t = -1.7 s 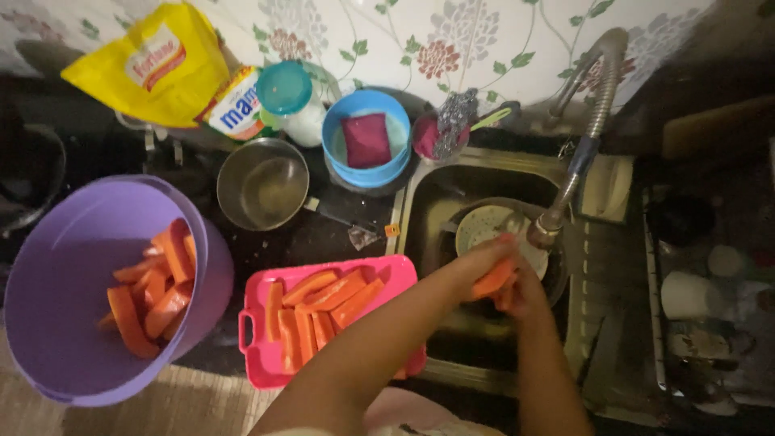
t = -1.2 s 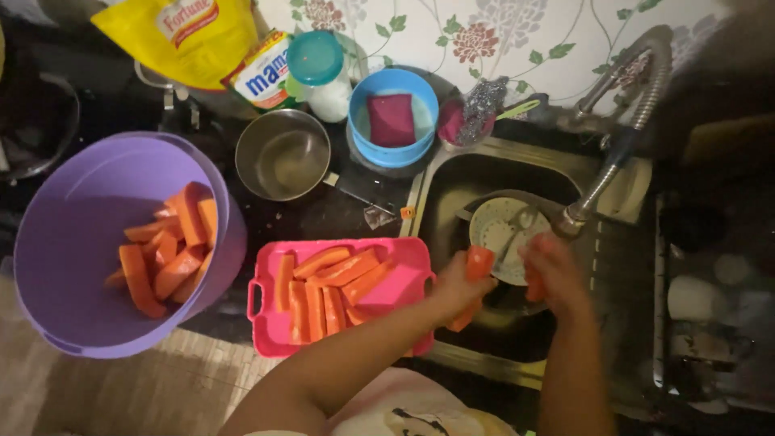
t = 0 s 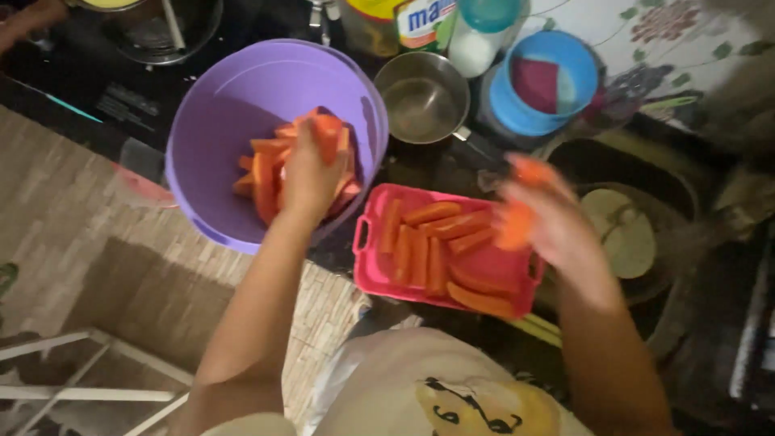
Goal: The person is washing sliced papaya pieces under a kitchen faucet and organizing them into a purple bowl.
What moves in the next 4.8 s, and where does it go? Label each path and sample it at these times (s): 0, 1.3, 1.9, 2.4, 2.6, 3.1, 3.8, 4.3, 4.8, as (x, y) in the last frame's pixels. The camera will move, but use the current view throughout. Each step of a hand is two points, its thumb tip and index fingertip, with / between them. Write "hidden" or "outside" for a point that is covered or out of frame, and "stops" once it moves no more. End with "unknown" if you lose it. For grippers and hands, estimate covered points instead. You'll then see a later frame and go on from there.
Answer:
papaya slice: (390, 225) hidden (409, 223) (416, 210) (420, 210) (621, 247) (620, 211) (590, 248) (653, 254)
papaya slices: (465, 231) (453, 238) (473, 242) (659, 241) (655, 250) (641, 266) (630, 243) (663, 261) (716, 295)
left hand: (346, 157)/(308, 118) (397, 232)/(396, 209) (413, 235)/(417, 208) (403, 219)/(414, 198) (413, 217)/(417, 200) (675, 227)/(661, 226) (637, 207)/(619, 184) (606, 238)/(592, 230) (671, 228)/(669, 234)
right hand: (503, 189)/(516, 167) (460, 249)/(471, 230) (485, 259)/(487, 230) (681, 222)/(663, 220) (660, 222)/(663, 226) (661, 232)/(648, 247) (641, 215)/(629, 227) (685, 237)/(664, 237) (736, 264)/(715, 267)

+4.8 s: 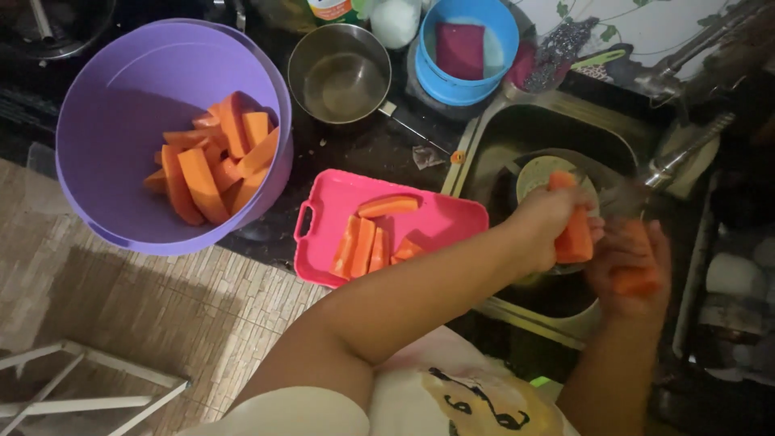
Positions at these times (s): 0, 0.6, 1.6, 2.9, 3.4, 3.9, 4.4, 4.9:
papaya slice: (569, 220) (333, 137) hidden hidden hidden hidden hidden hidden
papaya slices: (633, 258) (502, 193) hidden hidden hidden hidden hidden hidden
papaya slice: (346, 246) (346, 246) (350, 245) (528, 217) (561, 206) (566, 164) (548, 169) (550, 167)
papaya slice: (387, 206) (387, 206) (376, 213) (570, 221) (536, 245) (545, 229) (579, 236) (632, 260)
left hand: (588, 192)/(588, 198) (359, 139)/(336, 114) (347, 279)/(342, 223) (564, 185)/(559, 183) (578, 167)/(583, 181) (596, 170)/(576, 159) (577, 182)/(546, 163) (575, 173)/(552, 171)
right hand: (651, 224)/(633, 229) (491, 187)/(493, 191) (363, 184)/(368, 187) (609, 184)/(580, 205) (590, 200)/(565, 200) (576, 194)/(566, 193) (593, 205)/(591, 210) (637, 218)/(634, 223)

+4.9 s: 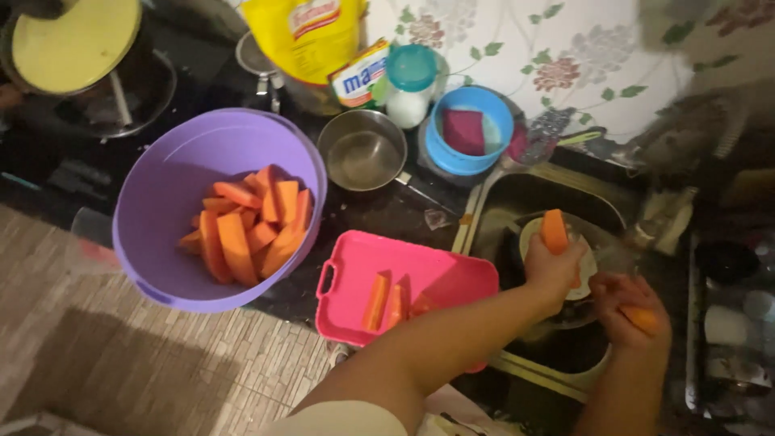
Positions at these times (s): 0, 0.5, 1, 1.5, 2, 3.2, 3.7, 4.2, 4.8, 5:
papaya slice: (556, 235) (301, 203) hidden hidden hidden hidden hidden hidden hidden hidden
papaya slice: (638, 317) (473, 238) (266, 215) hidden hidden hidden hidden hidden hidden hidden
papaya slice: (377, 302) (377, 302) (377, 302) (378, 296) (377, 283) hidden (543, 245) (534, 263) (410, 222) (253, 183)
papaya slice: (425, 317) (425, 317) (425, 311) (425, 306) (432, 282) (592, 267) (576, 276) (599, 298) (560, 317) (416, 238)
left hand: (580, 241)/(558, 238) (319, 221)/(287, 187) (278, 257)/(261, 238) (368, 307)/(370, 285) (363, 299)/(363, 285) (585, 232)/(587, 243) (539, 214)/(544, 226) (526, 235)/(533, 247) (428, 205)/(416, 192) (285, 197)/(260, 171)
right hand: (637, 278)/(635, 283) (472, 219)/(467, 217) (276, 196)/(284, 167) (426, 313)/(433, 297) (439, 297)/(444, 273) (590, 264)/(577, 266) (576, 253)/(569, 249) (592, 271)/(589, 279) (574, 293)/(574, 294) (431, 225)/(429, 224)

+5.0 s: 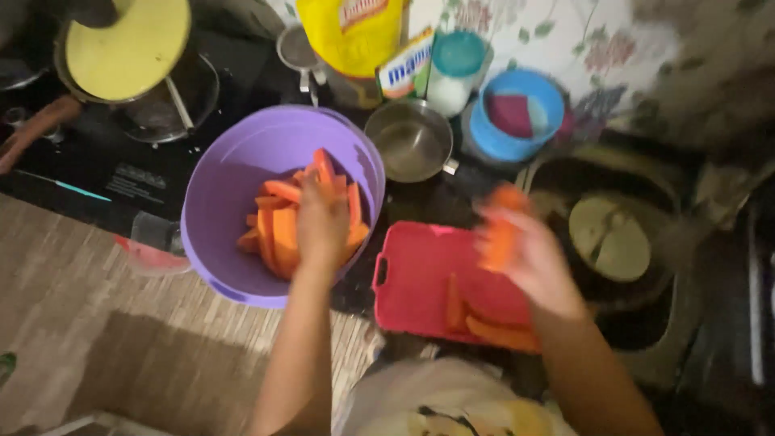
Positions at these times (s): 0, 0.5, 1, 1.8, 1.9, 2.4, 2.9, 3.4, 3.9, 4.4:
papaya slice: (455, 302) (455, 302) (439, 304) (423, 287) (421, 284) (605, 252) (625, 264) (639, 252) (582, 256) (612, 280)
papaya slice: (490, 319) (490, 319) (477, 311) (512, 276) (551, 268) (621, 248) (613, 248) (606, 248) (600, 248) (620, 281)
left hand: (356, 192)/(328, 167) (426, 308)/(421, 284) (440, 304)/(439, 283) (417, 273)/(406, 279) (427, 275)/(415, 281) (629, 222)/(630, 241) (665, 235)/(653, 245) (663, 222)/(660, 236) (572, 231)/(584, 239) (584, 241)/(591, 250)
right hand: (503, 214)/(499, 212) (423, 205)/(430, 176) (479, 320)/(480, 294) (511, 280)/(517, 255) (555, 259)/(550, 245) (635, 223)/(619, 242) (649, 222)/(641, 237) (669, 207)/(658, 233) (629, 225)/(620, 234) (611, 268)/(614, 265)

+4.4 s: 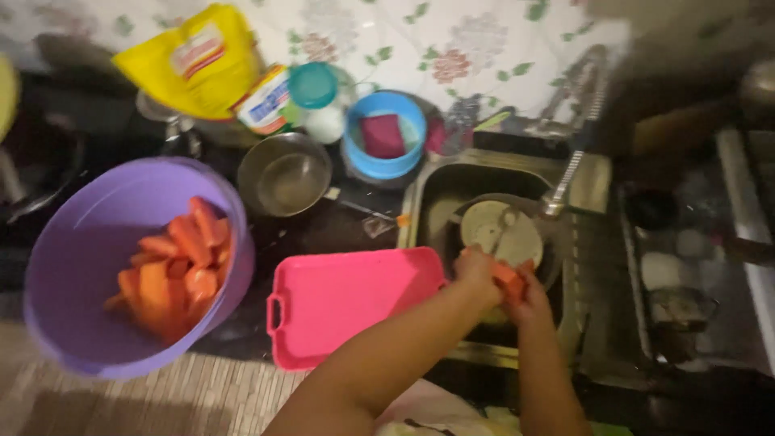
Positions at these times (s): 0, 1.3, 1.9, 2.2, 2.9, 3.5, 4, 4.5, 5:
pink plastic tray: (360, 308) (360, 308) (372, 307) (376, 308) (396, 301) (411, 308) (416, 311) (452, 295) (527, 265)
papaya slice: (398, 348) (398, 348) (397, 310) (495, 246) (550, 229) (529, 262) (340, 229) hidden hidden
left hand: (477, 245)/(486, 252) (195, 334)/(178, 321) (290, 335)/(280, 320) (292, 336)/(292, 327) (313, 331)/(312, 326) (333, 335)/(331, 324) (335, 336)/(333, 326) (361, 312)/(357, 307) (436, 280)/(438, 264)
right hand: (513, 266)/(515, 262) (332, 300)/(333, 269) (392, 315)/(391, 300) (506, 225)/(493, 227) (559, 217)/(560, 216) (523, 237)/(525, 249) (338, 207)/(340, 209) (330, 252)/(338, 224) (582, 286)/(628, 271)

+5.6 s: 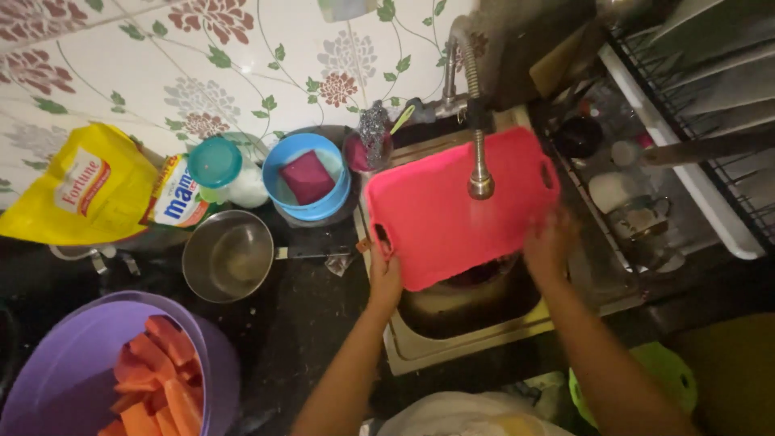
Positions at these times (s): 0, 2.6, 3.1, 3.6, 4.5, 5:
pink plastic tray: (463, 208) outside outside outside outside hidden
right hand: (534, 219)/(539, 202) outside outside (499, 185)/(489, 193) (501, 187)/(503, 178) (567, 326)/(590, 289)

